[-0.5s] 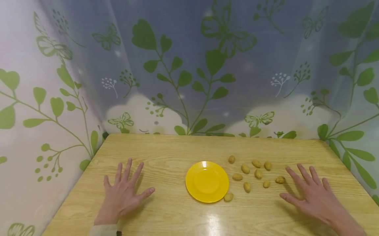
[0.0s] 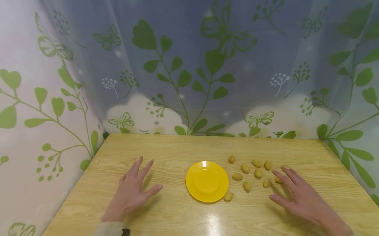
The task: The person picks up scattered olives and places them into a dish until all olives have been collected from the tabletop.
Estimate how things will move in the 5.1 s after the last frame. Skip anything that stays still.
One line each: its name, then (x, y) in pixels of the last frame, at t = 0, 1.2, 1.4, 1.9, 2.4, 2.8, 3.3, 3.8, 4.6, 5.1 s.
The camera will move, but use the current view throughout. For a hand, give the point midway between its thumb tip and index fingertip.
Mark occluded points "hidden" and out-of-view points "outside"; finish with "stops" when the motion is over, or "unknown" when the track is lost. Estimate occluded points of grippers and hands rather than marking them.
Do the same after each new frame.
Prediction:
yellow-green olive: (247, 187) (247, 187) (247, 187) (247, 187) (247, 187) (247, 187) (247, 187) (243, 185) (226, 183) (216, 182)
left hand: (159, 170) (186, 173) (189, 174) (194, 174) (194, 176) stops
right hand: (268, 179) (247, 185) (246, 184) (244, 184) (243, 183) (243, 184) (243, 185) (240, 183) (223, 181) (214, 181)

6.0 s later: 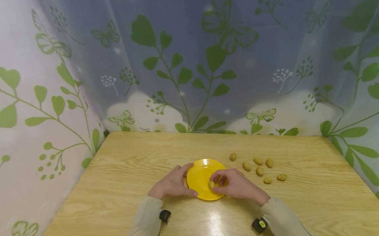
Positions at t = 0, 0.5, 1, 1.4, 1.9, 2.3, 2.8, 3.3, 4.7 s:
yellow-green olive: (230, 195) (230, 195) (230, 195) (230, 195) (230, 195) (230, 195) (229, 196) (230, 196) (225, 184)
right hand: (210, 183) (211, 183) (217, 185) (223, 187) (228, 190) (228, 191) (229, 192) (230, 192) (226, 182)

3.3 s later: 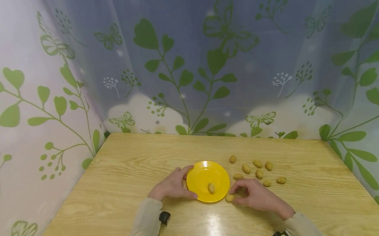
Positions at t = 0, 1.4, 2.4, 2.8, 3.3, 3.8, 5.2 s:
yellow-green olive: (230, 198) (225, 186) (218, 187) stops
right hand: (229, 194) (225, 184) (218, 185) (217, 186) (218, 185) (221, 184) (234, 176)

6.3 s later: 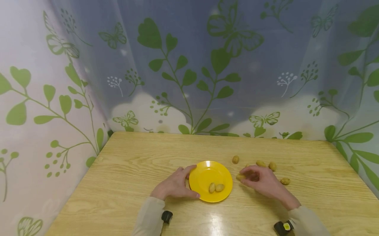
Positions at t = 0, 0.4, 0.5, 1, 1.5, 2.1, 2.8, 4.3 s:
yellow-green olive: (240, 177) (241, 178) (241, 178) (241, 178) (241, 179) (237, 178) (227, 177) (206, 181)
right hand: (238, 174) (238, 175) (238, 175) (238, 175) (239, 175) (235, 175) (224, 175) (205, 179)

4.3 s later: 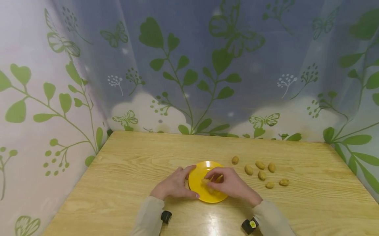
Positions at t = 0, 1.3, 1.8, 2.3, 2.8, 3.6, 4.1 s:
right hand: (205, 179) (205, 182) (214, 175) (230, 172) (243, 170) (261, 169) (270, 169)

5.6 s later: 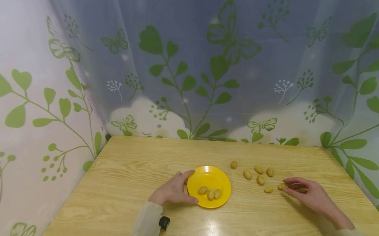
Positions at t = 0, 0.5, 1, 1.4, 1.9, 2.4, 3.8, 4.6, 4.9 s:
yellow-green olive: (282, 187) (282, 187) (282, 187) (281, 187) (278, 186) (270, 184) (251, 182) (235, 183) (227, 183)
right hand: (278, 182) (279, 184) (278, 184) (278, 183) (275, 182) (267, 180) (249, 180) (234, 181) (227, 181)

